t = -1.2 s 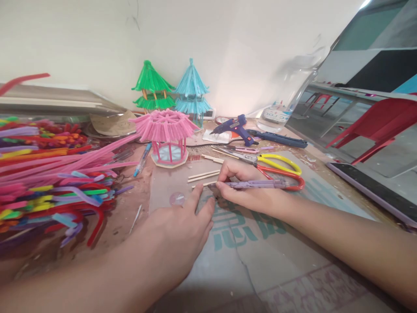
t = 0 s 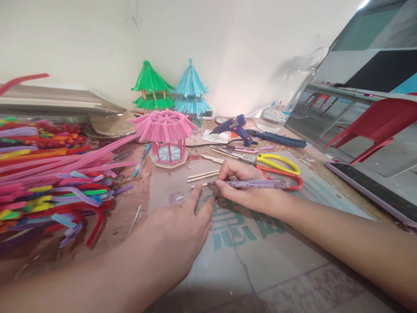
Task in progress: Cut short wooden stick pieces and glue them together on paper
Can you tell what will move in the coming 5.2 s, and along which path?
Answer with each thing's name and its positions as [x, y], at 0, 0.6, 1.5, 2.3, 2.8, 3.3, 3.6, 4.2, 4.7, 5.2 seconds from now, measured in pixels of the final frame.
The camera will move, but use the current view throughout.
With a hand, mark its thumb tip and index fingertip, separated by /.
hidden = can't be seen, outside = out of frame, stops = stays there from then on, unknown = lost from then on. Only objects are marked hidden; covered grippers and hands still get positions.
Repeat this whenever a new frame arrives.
purple pen: [250, 184] [250, 185] [251, 185] [256, 187] [252, 189] [253, 191] [259, 192] [238, 185] [223, 198] [225, 194]
left hand: [196, 223]/[209, 200] [197, 222]/[210, 199] [200, 221]/[212, 202] [196, 224]/[208, 203] [113, 167]/[131, 157] unknown
right hand: [217, 184]/[224, 186] [217, 185]/[223, 187] [217, 186]/[223, 186] [218, 178]/[217, 180] [216, 179]/[210, 177] [218, 173]/[206, 170] [217, 186]/[207, 176] [221, 167]/[219, 165] [209, 186]/[208, 187] [210, 180]/[210, 183]

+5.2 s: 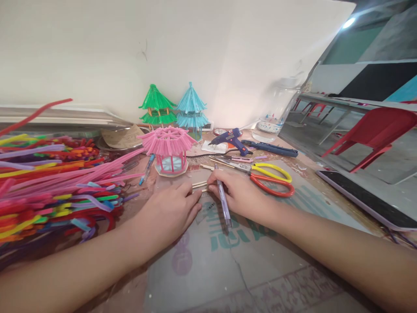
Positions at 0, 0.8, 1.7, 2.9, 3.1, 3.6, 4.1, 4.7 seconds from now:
purple pen: [223, 200] [221, 202] [237, 206] [230, 212] [229, 214] stops
left hand: [196, 204]/[198, 197] [196, 204]/[199, 196] [196, 203]/[199, 195] [211, 236]/[209, 212] [212, 238]/[209, 212] [211, 236]/[209, 214] [212, 236]/[210, 213] [208, 234]/[209, 212]
right hand: [210, 188]/[209, 190] [209, 189]/[209, 192] [216, 186]/[220, 189] [217, 199]/[217, 204] stops

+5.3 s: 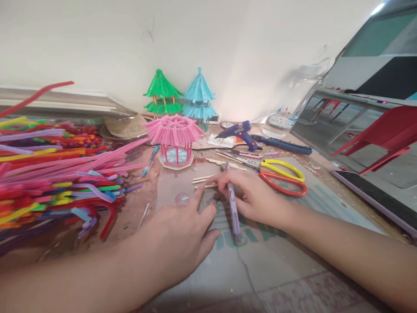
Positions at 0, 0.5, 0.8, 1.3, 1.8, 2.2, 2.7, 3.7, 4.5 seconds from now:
purple pen: [233, 204] [259, 196] [253, 187] [252, 188] [252, 190] [252, 189] [251, 188] [259, 188] [251, 173]
short wooden stick: [207, 186] [209, 186] [209, 185] [208, 186] [209, 186] [209, 186] [208, 186] [208, 182] [209, 172]
left hand: [213, 228]/[210, 208] [211, 228]/[212, 204] [213, 227]/[212, 204] [213, 227]/[213, 203] [213, 227]/[212, 205] [212, 227]/[211, 205] [212, 227]/[211, 205] [210, 226]/[212, 206] [216, 202]/[211, 210]
right hand: [224, 193]/[221, 195] [220, 186]/[219, 186] [218, 187]/[225, 187] [217, 188]/[225, 189] [216, 189]/[224, 189] [216, 189]/[224, 189] [217, 188]/[225, 188] [221, 174]/[216, 173] [228, 180]/[231, 188]

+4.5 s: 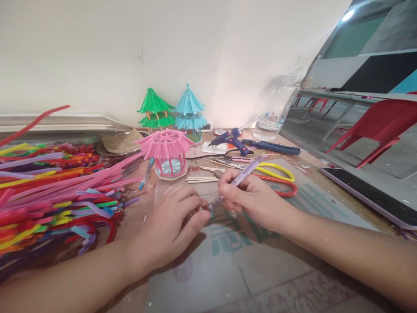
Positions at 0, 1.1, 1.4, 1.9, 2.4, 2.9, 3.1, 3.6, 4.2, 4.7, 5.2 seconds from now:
purple pen: [237, 181] [235, 193] [234, 194] [234, 192] [253, 180] [240, 175] [240, 178] [232, 195] [232, 200] [233, 203] [233, 205]
short wooden stick: hidden hidden hidden hidden hidden hidden [225, 171] [206, 193] [203, 190] [201, 193] [201, 194]
left hand: [209, 211]/[206, 218] [210, 218]/[213, 221] [210, 218]/[210, 224] [210, 217]/[209, 224] [209, 215]/[207, 221] [206, 217]/[210, 221] [206, 217]/[210, 221] [191, 228]/[206, 223] [195, 234]/[208, 219] [199, 233]/[211, 212] [201, 232]/[207, 214]
right hand: [215, 189]/[222, 196] [252, 153]/[264, 168] [252, 152]/[263, 169] [250, 151]/[260, 168] [224, 184]/[217, 208] [236, 174]/[236, 172] [242, 176]/[236, 175] [226, 193]/[225, 198] [218, 197]/[221, 203] [219, 200]/[221, 205] [217, 201]/[221, 206]

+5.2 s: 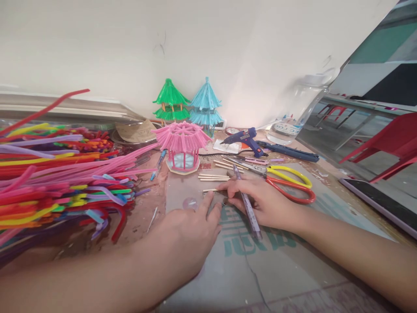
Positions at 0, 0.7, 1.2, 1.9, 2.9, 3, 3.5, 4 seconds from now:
purple pen: [248, 205] [247, 205] [247, 204] [247, 205] [246, 204] [246, 204] [273, 193] [266, 187]
right hand: [230, 199]/[234, 205] [230, 199]/[234, 206] [230, 200]/[234, 206] [230, 200]/[234, 206] [231, 200]/[234, 206] [231, 199]/[234, 205] [235, 185]/[227, 186] [231, 190]/[237, 187]

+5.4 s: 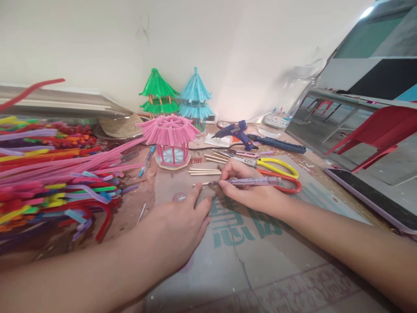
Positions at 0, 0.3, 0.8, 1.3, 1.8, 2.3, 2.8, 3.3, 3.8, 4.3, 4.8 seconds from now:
purple pen: [251, 182] [251, 181] [260, 180] [248, 169] [239, 169] [236, 184] [235, 193] [236, 197] [235, 197] stops
short wooden stick: hidden hidden hidden [218, 161] [220, 161] [211, 182] [207, 183] [205, 184] [204, 184] stops
right hand: [220, 185]/[225, 183] [219, 185]/[224, 183] [224, 173]/[222, 173] [234, 161]/[232, 159] [233, 165]/[234, 163] [224, 179]/[223, 179] [222, 187]/[224, 192] [221, 191]/[222, 196] stops

